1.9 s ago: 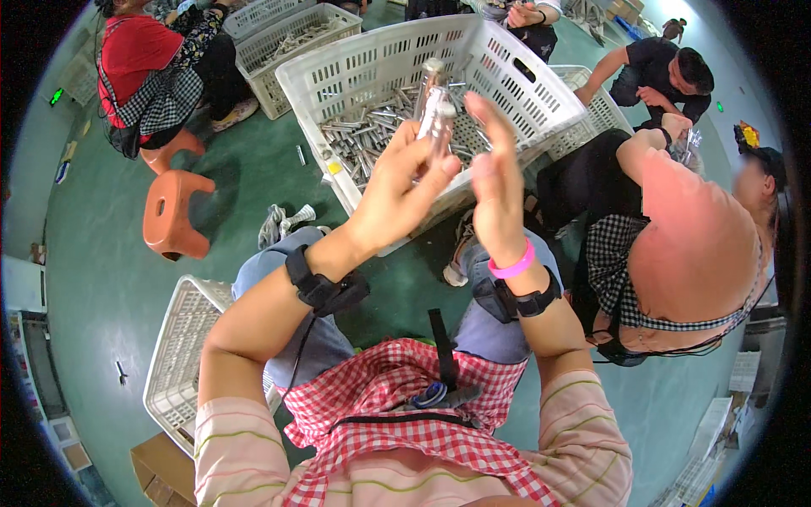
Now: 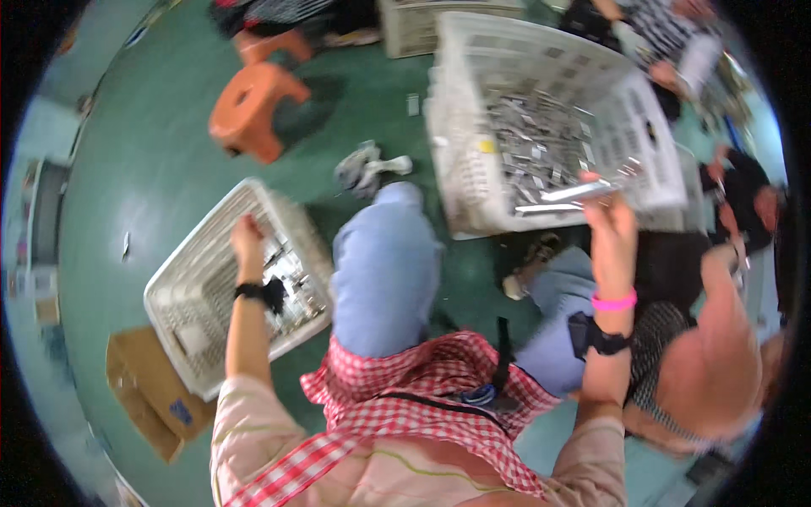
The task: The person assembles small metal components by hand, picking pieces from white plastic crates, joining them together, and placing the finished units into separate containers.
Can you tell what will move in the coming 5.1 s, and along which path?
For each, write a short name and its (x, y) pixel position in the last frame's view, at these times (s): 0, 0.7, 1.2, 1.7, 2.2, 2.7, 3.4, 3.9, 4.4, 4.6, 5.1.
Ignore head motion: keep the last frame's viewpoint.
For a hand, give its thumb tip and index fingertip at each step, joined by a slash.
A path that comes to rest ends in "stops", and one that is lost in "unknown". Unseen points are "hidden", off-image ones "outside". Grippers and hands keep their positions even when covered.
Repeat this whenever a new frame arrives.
cluster of shiny metal tubes: (577, 195) (603, 190) (598, 184) (589, 200) (599, 218) (596, 233) (583, 260) (574, 248) (575, 252) (573, 257) (572, 268)
metal tube with white tip: hidden (622, 168) (613, 164) (607, 164) (614, 182) (621, 180) (651, 197) (626, 198) (616, 209) (618, 216) (622, 225)
left hand: (248, 213)/(254, 210) (605, 207)/(607, 162) (597, 190)/(591, 158) (591, 175)/(575, 164) (600, 199)/(589, 174) (610, 188)/(597, 178) (601, 154)/(597, 197) (611, 189)/(617, 177) (616, 203)/(620, 186) (611, 210)/(613, 190) (607, 225)/(622, 198)
right hand: (590, 202)/(589, 172) (599, 201)/(616, 172) (609, 192)/(607, 176) (610, 198)/(611, 180) (620, 205)/(622, 183) (626, 208)/(617, 184) (655, 211)/(640, 186) (633, 210)/(624, 185) (632, 212)/(601, 206) (642, 218)/(599, 226) (646, 222)/(600, 246)

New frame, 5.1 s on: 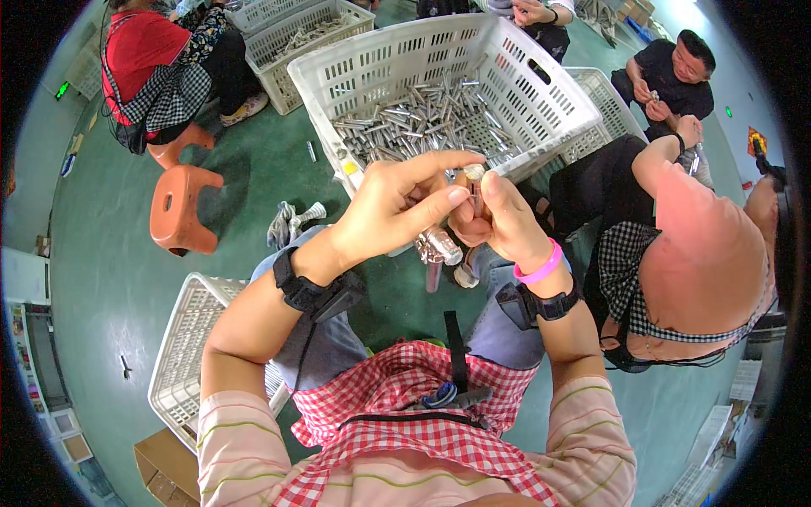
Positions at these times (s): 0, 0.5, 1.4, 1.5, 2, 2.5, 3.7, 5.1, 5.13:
metal tube with white tip: (475, 184) (467, 183) (473, 179) (472, 179) (463, 185) (466, 180) (473, 185) (452, 202) (452, 202)
left hand: (453, 193)/(468, 157) (456, 178)/(474, 167) (459, 183)/(477, 175) (456, 177)/(474, 174) (452, 172)/(461, 169) (458, 188)/(452, 179) (461, 197)/(466, 177) (448, 210)/(450, 190) (447, 210)/(450, 190)
right hand: (494, 167)/(468, 214) (479, 169)/(468, 219) (480, 168)/(481, 222) (480, 171)/(481, 223) (472, 165)/(448, 201) (481, 161)/(439, 189) (482, 178)/(456, 213) (474, 167)/(447, 213) (473, 168)/(448, 213)

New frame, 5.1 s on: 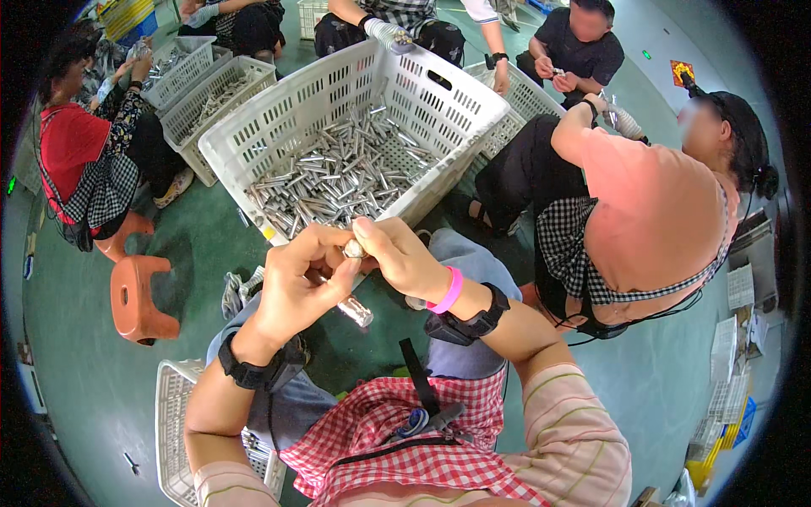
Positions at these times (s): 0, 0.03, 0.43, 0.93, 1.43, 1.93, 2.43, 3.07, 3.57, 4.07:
cluster of shiny metal tubes: (351, 308) (351, 308) (356, 304) (361, 306) (368, 309) (368, 301) (372, 299) (370, 291) (374, 294) (365, 302)
metal tube with white tip: (354, 250) (354, 250) (360, 248) (367, 252) (376, 248) (380, 251) (377, 244) (367, 232) (369, 233) (374, 229)
left hand: (351, 259)/(348, 240) (350, 259)/(348, 240) (355, 257)/(351, 236) (364, 263)/(359, 236) (366, 263)/(363, 239) (373, 263)/(365, 239) (372, 259)/(366, 237) (362, 244)/(358, 229) (361, 244)/(357, 231) (352, 237)/(361, 212)
right hand: (362, 212)/(356, 259) (361, 213)/(356, 259) (359, 215)/(362, 259) (369, 215)/(371, 252) (382, 204)/(353, 245) (373, 212)/(379, 253) (383, 201)/(365, 240) (378, 197)/(364, 249) (382, 207)/(360, 250) (386, 184)/(378, 249)

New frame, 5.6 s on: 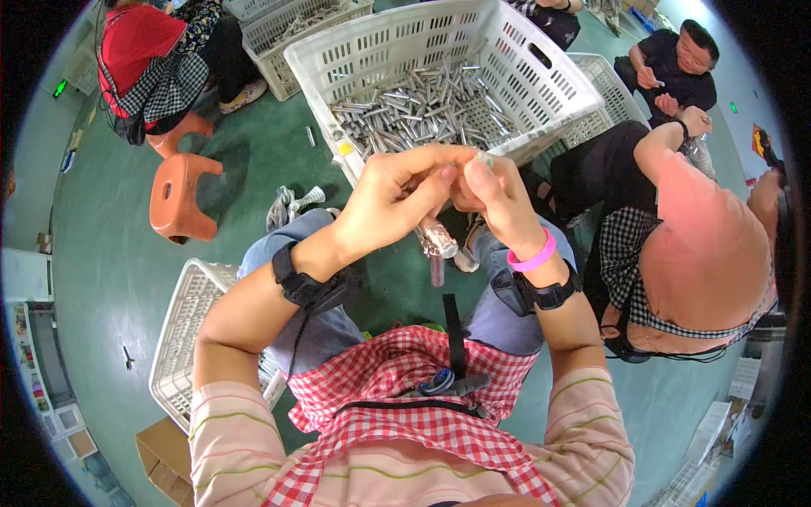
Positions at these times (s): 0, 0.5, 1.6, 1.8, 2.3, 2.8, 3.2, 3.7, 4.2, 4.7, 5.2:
cluster of shiny metal tubes: (436, 243) (430, 246) (431, 225) (427, 218) (439, 204) (435, 207) (406, 158) (447, 157) (411, 160) (424, 167) (444, 171)
metal tube with white tip: (484, 161) (474, 165) (455, 170) (449, 163) (468, 139) (400, 94) (368, 80) (156, 286) (226, 316) hidden hidden
left hand: (450, 171)/(468, 152) (450, 181)/(465, 156) (445, 162)/(450, 148) (435, 143)/(447, 129) (438, 142)/(444, 124) (414, 112)/(423, 123) (374, 93)/(383, 101) (168, 285)/(178, 286) (231, 296)/(235, 296) (353, 195)/(347, 112) (429, 157)/(419, 145)
right hand: (469, 163)/(442, 182) (445, 171)/(442, 163) (472, 158)/(433, 161) (461, 159)/(429, 156) (480, 135)/(470, 120) (464, 148)/(446, 148) (423, 175)/(419, 166) (464, 155)/(453, 153) (435, 164)/(429, 166) (437, 181)/(425, 175) (435, 192)/(441, 171)

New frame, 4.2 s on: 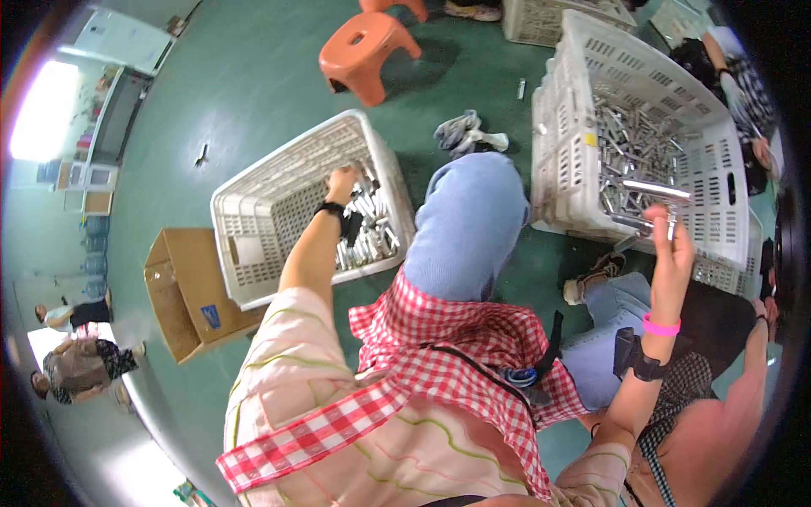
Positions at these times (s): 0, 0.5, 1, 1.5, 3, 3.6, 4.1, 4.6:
cluster of shiny metal tubes: (653, 207) (667, 225) (679, 242) (665, 241) (678, 259) (688, 248) (704, 244) (707, 230)
shiny metal tube: hidden hidden hidden hidden (676, 197) (686, 202) (685, 252) (687, 236)
left hand: (375, 165)/(378, 167) (643, 205)/(680, 152) (689, 228)/(681, 211) (679, 167)/(670, 213) (675, 135)/(677, 211) (685, 216)/(691, 219) (684, 259)/(673, 268) (686, 252)/(670, 256)
right hand: (667, 227)/(658, 223) (669, 242)/(661, 229) (662, 248)/(674, 238) (662, 251)/(658, 240) (699, 258)/(692, 245) (694, 249)/(700, 239) (704, 245)/(702, 228) (714, 245)/(712, 234)

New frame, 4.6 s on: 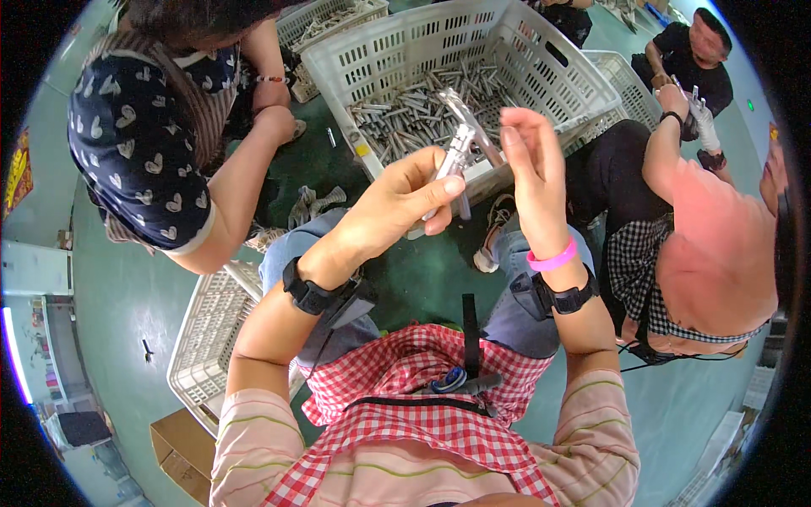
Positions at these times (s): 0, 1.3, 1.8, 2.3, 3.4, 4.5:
cluster of shiny metal tubes: (471, 131) (449, 98) (468, 116) (467, 117) (435, 176) (435, 176)
shiny metal tube: (454, 158) (414, 127) (433, 148) (396, 122) (396, 150) (433, 196)
left hand: (461, 175)/(457, 191) (428, 141)/(441, 155) (443, 166)/(445, 176) (413, 130)/(425, 136) (439, 163)/(434, 140) (440, 178)/(439, 158)
right hand: (505, 128)/(498, 120) (529, 146)/(519, 147) (508, 142)/(498, 143) (521, 129)/(510, 128) (493, 154)/(485, 154) (471, 176)/(477, 172)

